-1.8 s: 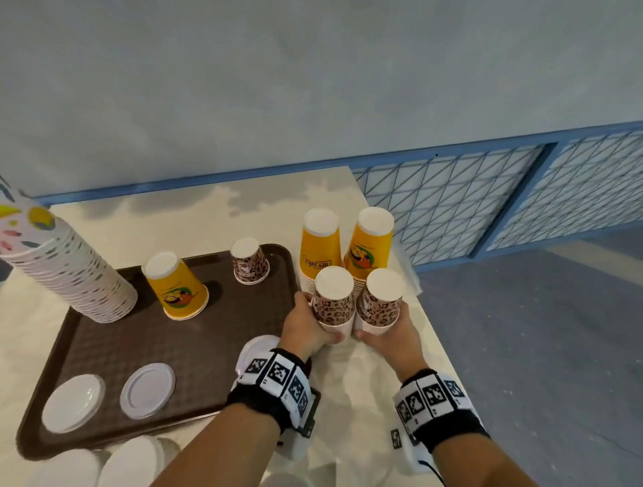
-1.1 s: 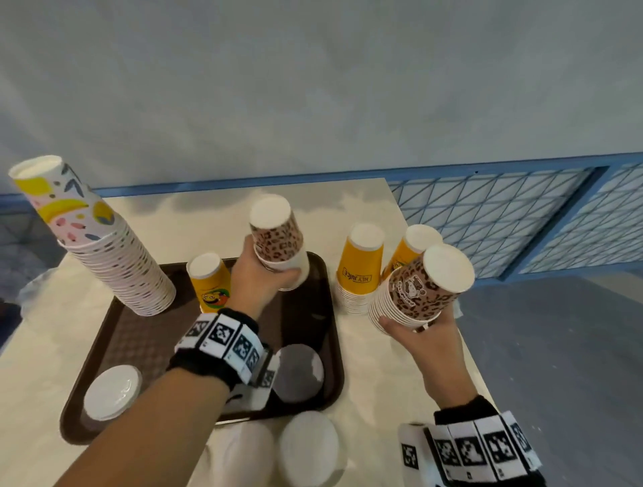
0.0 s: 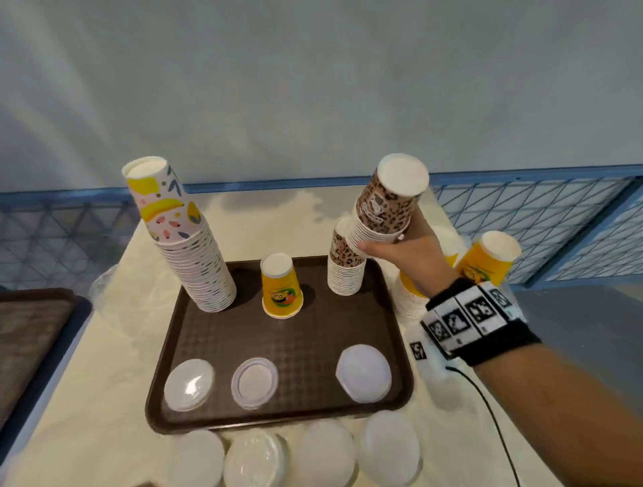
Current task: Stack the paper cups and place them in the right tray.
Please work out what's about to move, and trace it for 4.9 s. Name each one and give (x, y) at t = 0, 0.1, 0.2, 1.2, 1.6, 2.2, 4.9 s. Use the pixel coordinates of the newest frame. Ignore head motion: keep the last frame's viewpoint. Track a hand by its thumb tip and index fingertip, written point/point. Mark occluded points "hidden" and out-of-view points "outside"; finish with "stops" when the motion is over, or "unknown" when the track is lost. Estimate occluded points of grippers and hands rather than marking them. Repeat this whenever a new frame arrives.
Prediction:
yellow paper cup stack: (410, 293) (410, 293) (410, 293) (410, 293) (410, 293) (414, 271) hidden
yellow paper cup stack: (487, 261) (487, 261) (487, 261) (487, 261) (487, 261) (482, 274) hidden

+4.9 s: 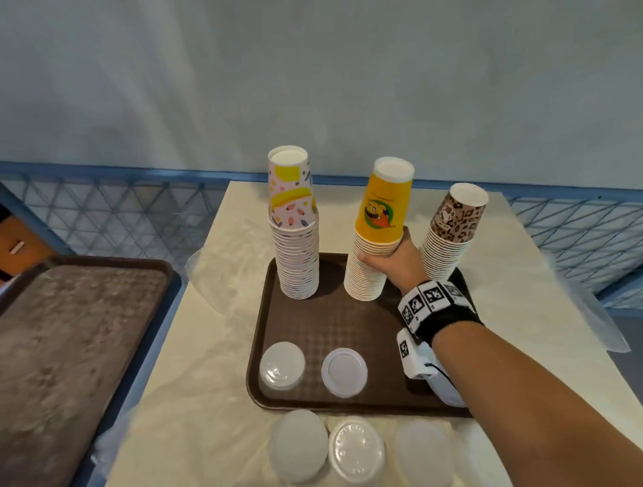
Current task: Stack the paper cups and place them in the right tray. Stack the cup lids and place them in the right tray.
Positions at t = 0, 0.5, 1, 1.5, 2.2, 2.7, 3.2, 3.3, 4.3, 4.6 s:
stack of large white lids: hidden hidden outside outside outside (459, 363) (444, 368) (443, 369) (462, 376) (464, 375)
stack of large white lids: hidden outside outside (429, 479) (460, 471) (534, 449) (546, 447) (545, 433) (433, 314) (434, 318)

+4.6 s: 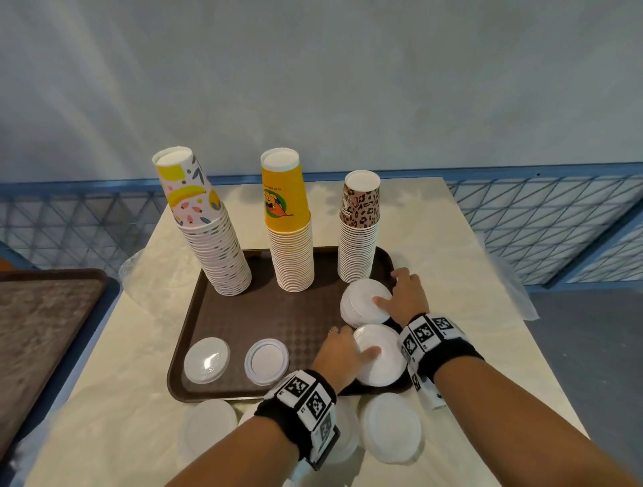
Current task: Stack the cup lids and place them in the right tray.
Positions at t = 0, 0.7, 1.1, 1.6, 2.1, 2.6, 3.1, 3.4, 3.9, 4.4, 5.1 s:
stack of small translucent white lids: (345, 432) (342, 438) (349, 444) (341, 423) (274, 361) (288, 364) (288, 364) stops
stack of small translucent white lids: (391, 428) (392, 430) (392, 438) (397, 448) (380, 433) (306, 339) (293, 306) (288, 311) stops
stack of glossy white lids: (207, 430) (207, 430) (207, 430) (207, 430) (207, 430) (207, 430) (207, 430) (207, 430) (207, 430) (210, 438) (197, 389)
stack of glossy white lids: (262, 436) (262, 436) (262, 436) (262, 436) (262, 436) (262, 436) (262, 436) (262, 436) (262, 436) (255, 444) (253, 447)
left hand: (376, 344)/(350, 333) (339, 432)/(321, 400) (349, 464)/(329, 386) (345, 405)/(321, 390) (272, 338)/(256, 332) (278, 353)/(274, 336) (281, 360)/(272, 338) (281, 357)/(272, 339) (210, 384)/(193, 363) (223, 439)/(192, 412) (208, 378)/(183, 367)
right hand: (374, 298)/(393, 276) (391, 408)/(407, 381) (379, 444)/(394, 401) (384, 452)/(397, 410) (373, 424)/(385, 389) (307, 334)/(324, 302) (294, 303)/(312, 293) (285, 304)/(312, 290) (269, 383)/(280, 361) (251, 447)/(273, 390) (252, 440)/(271, 400)

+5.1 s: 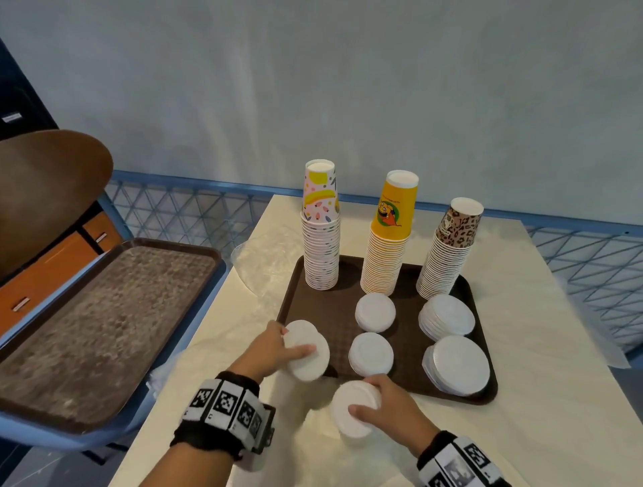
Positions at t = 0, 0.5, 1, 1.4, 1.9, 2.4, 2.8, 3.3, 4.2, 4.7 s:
yellow paper cup stack: (393, 223) (393, 223) (393, 223) (393, 223) (393, 223) (393, 223) (397, 223) (378, 221) (314, 191) (279, 189)
stack of glossy white lids: (305, 352) (304, 333) (304, 342) (306, 343) (305, 342) (310, 346) stops
stack of glossy white lids: (355, 408) (344, 355) (315, 286) (311, 298) (308, 302) (313, 298) stops
left hand: (314, 346)/(289, 335) (311, 316)/(290, 318) (305, 320)/(286, 319) (303, 323)/(289, 318) (303, 322)/(291, 313) (354, 257)/(344, 237) (414, 238)/(386, 216) (396, 238)/(376, 215) (342, 250)/(331, 230) (294, 246)/(292, 221)
right hand: (346, 407)/(359, 381) (343, 350)/(354, 337) (317, 277)/(333, 275) (318, 293)/(331, 294) (319, 298)/(335, 282) (376, 265)/(399, 252) (376, 277)/(403, 262) (367, 281)/(391, 266) (318, 270)/(334, 233) (300, 217)/(333, 192)

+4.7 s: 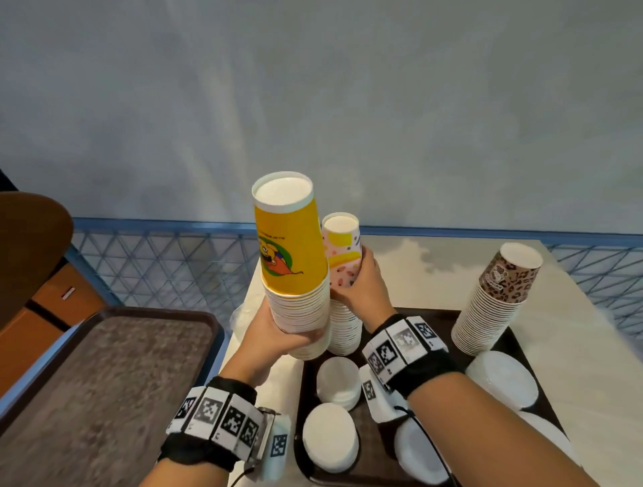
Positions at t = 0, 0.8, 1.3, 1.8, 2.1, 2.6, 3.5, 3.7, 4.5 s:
yellow paper cup stack: (293, 257) (337, 267) (338, 275) stops
pink colorful patterned cup stack: (343, 276) (414, 281) stops
stack of large white lids: (550, 434) (550, 434) (550, 434) (550, 434) (550, 434) (500, 437) (385, 386) (364, 393) (391, 388)
stack of small translucent white lids: (419, 452) (419, 452) (419, 452) (419, 452) (419, 452) (419, 452) (430, 450) (421, 442) (514, 450)
left hand: (324, 338)/(310, 291) (356, 326)/(333, 291) (360, 331)/(334, 297) (369, 332)/(351, 313) (515, 443)/(467, 392) (545, 449)/(500, 423) (428, 397)/(389, 370) (400, 409)/(358, 373) (419, 393)/(377, 367)
right hand: (318, 283)/(352, 245) (395, 281)/(425, 248) (401, 283)/(429, 249) (524, 399)/(554, 371) (537, 447)/(568, 424) (546, 447)/(545, 433) (422, 459)/(458, 412) (397, 459)/(442, 408) (493, 468)/(539, 434)

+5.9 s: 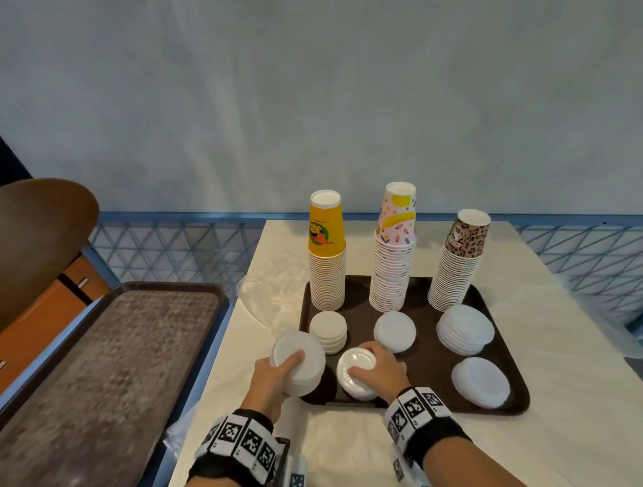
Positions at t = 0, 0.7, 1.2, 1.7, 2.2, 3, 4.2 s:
stack of large white lids: (298, 362) (330, 368) (325, 369) stops
stack of glossy white lids: (359, 373) (382, 373) (392, 372) (408, 373) (409, 375) (411, 372) (431, 363)
left hand: (304, 354)/(291, 352) (336, 357)/(318, 357) (384, 369)/(377, 357) (399, 366)/(391, 365) (394, 359)/(399, 369) (397, 350)/(391, 350) (431, 290)/(397, 284)
right hand: (349, 370)/(358, 351) (380, 371)/(386, 350) (389, 376)/(400, 361) (418, 366)/(417, 363) (415, 366)/(417, 363) (423, 348)/(422, 348) (455, 284)/(440, 282)

